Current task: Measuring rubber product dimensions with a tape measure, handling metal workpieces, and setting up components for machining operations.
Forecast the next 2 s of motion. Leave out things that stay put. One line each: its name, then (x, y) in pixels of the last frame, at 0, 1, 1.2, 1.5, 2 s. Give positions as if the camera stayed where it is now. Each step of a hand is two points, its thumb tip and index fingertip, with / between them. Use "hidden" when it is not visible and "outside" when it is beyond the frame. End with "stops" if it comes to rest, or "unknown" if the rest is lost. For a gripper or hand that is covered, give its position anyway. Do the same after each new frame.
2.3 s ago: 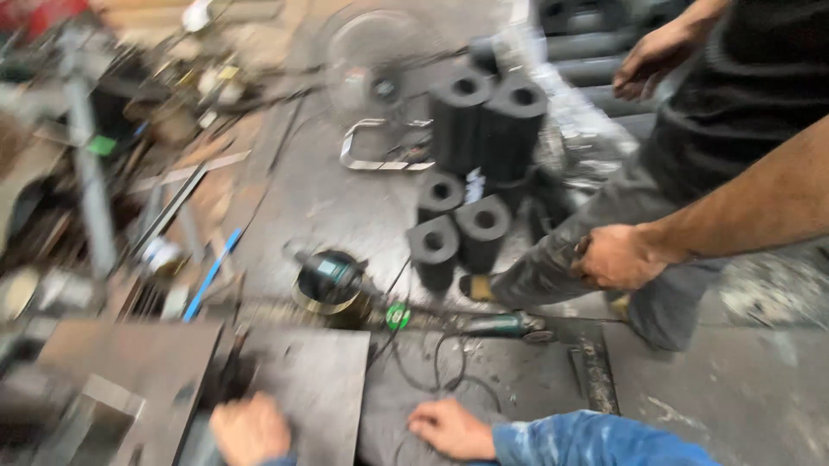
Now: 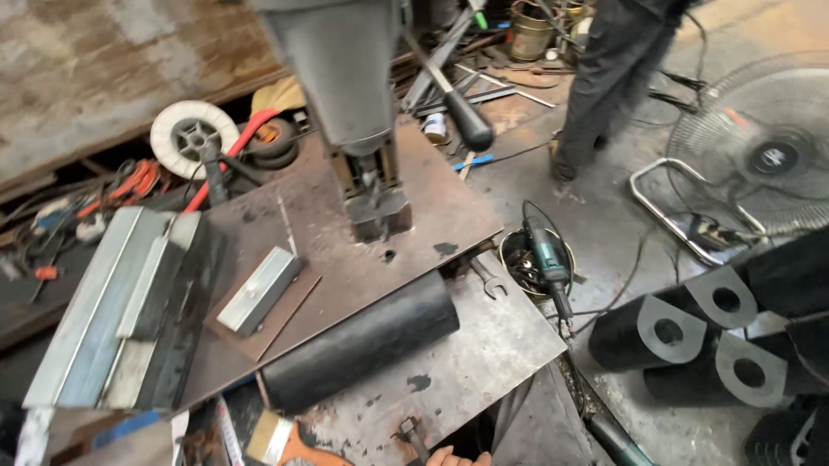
black rubber fender with two drilled holes: (360, 342) (436, 337) (506, 345) (521, 338) (525, 336)
left hand: (488, 456)/(483, 457) (523, 440)/(515, 433) (529, 455)/(520, 451) outside/(534, 445) (465, 336)/(429, 305)
right hand: (447, 461)/(456, 451) (514, 378)/(541, 345) (586, 376)/(595, 344) (607, 359)/(605, 334) (629, 358)/(625, 334)

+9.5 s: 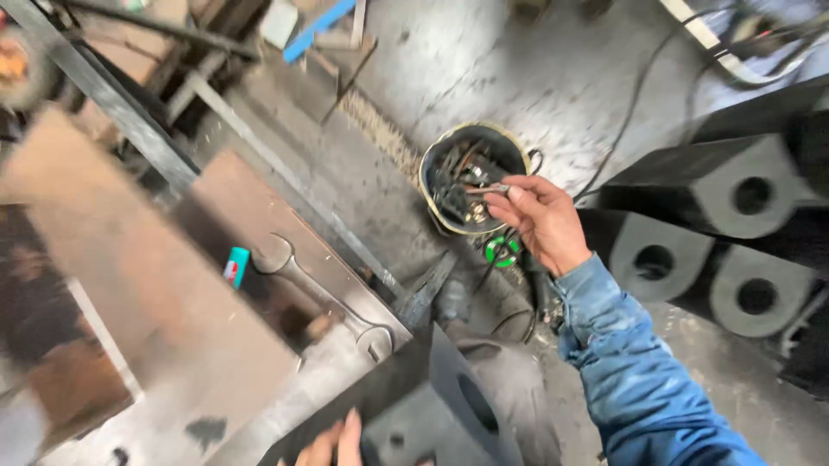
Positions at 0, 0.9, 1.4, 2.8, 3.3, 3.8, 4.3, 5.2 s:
black rubber fender with two drilled holes: (395, 414) outside outside outside outside outside outside hidden
small metal tool bit: (490, 189) (620, 196) hidden hidden hidden hidden hidden hidden
left hand: (414, 459)/(353, 411) outside outside outside outside outside outside outside
right hand: (516, 192)/(506, 184) (654, 267)/(658, 254) (601, 369)/(595, 344) outside/(556, 455) outside/(464, 424) outside outside unknown

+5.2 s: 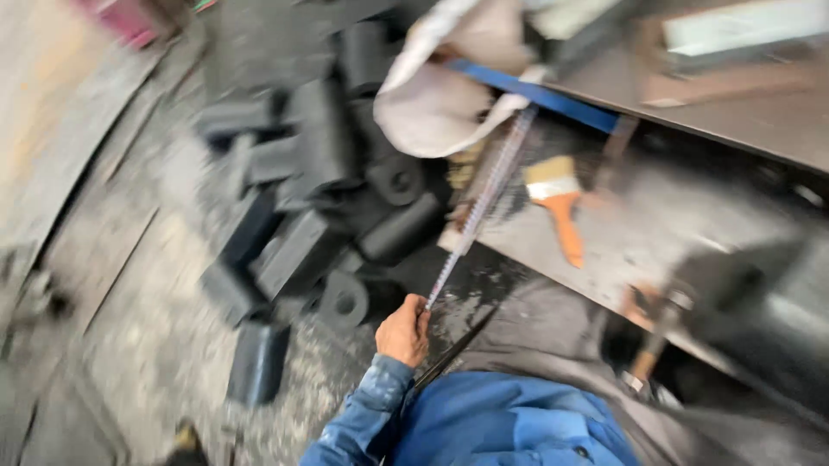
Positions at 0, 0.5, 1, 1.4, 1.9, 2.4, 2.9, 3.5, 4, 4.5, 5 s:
black rubber fender with two drilled holes: hidden hidden (810, 362) outside outside outside outside outside outside outside outside
white measuring tape strip: (482, 205) (376, 237) (451, 125) outside outside outside outside outside outside outside outside
left hand: (426, 313)/(421, 306) (337, 329)/(332, 323) (441, 281)/(439, 268) (628, 304)/(645, 294) (805, 257)/(802, 251) (814, 249)/(805, 242) (813, 247)/(811, 244) (814, 250)/(814, 248) (806, 248)/(809, 249) (807, 249)/(809, 250) (791, 246)/(799, 243)

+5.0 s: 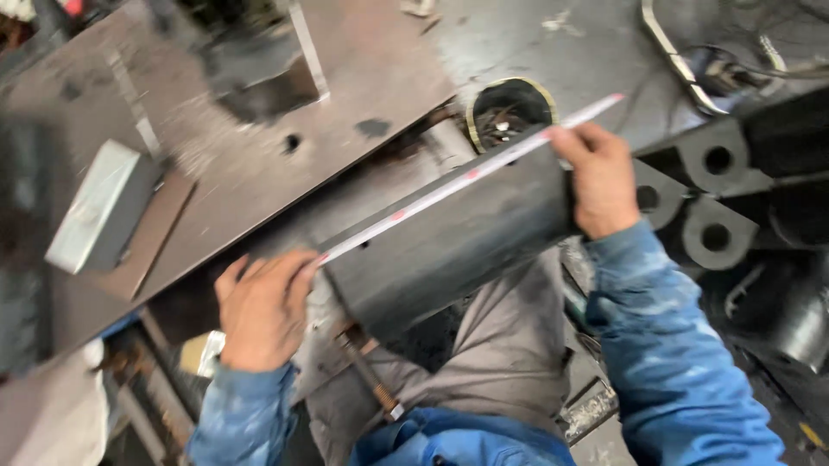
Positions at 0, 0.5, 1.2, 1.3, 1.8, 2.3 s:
black rubber fender with two drilled holes: (447, 239) (446, 237) (453, 233) (450, 231) (452, 232) (461, 229)

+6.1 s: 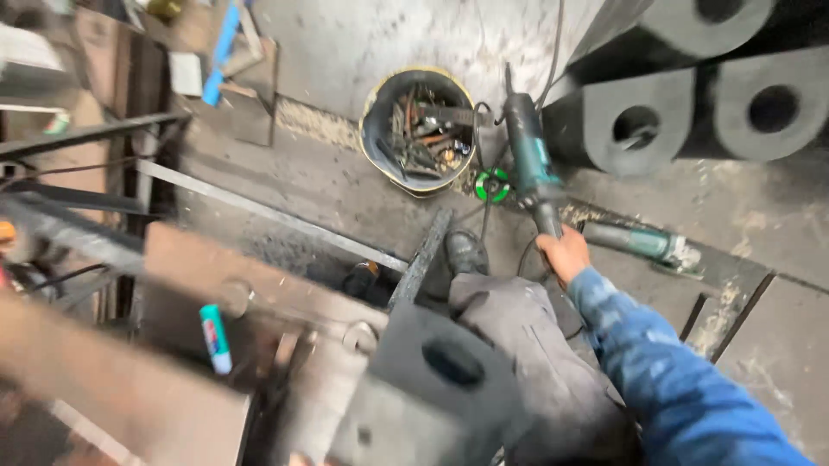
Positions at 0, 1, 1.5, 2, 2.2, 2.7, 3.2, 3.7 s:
black rubber fender with two drilled holes: (421, 395) outside stops
teal and black die grinder: (531, 158) hidden outside outside outside outside outside outside
right hand: (542, 242)/(544, 245) outside outside (366, 452)/(356, 405) (370, 441)/(348, 410) outside/(323, 442) outside/(317, 458) outside

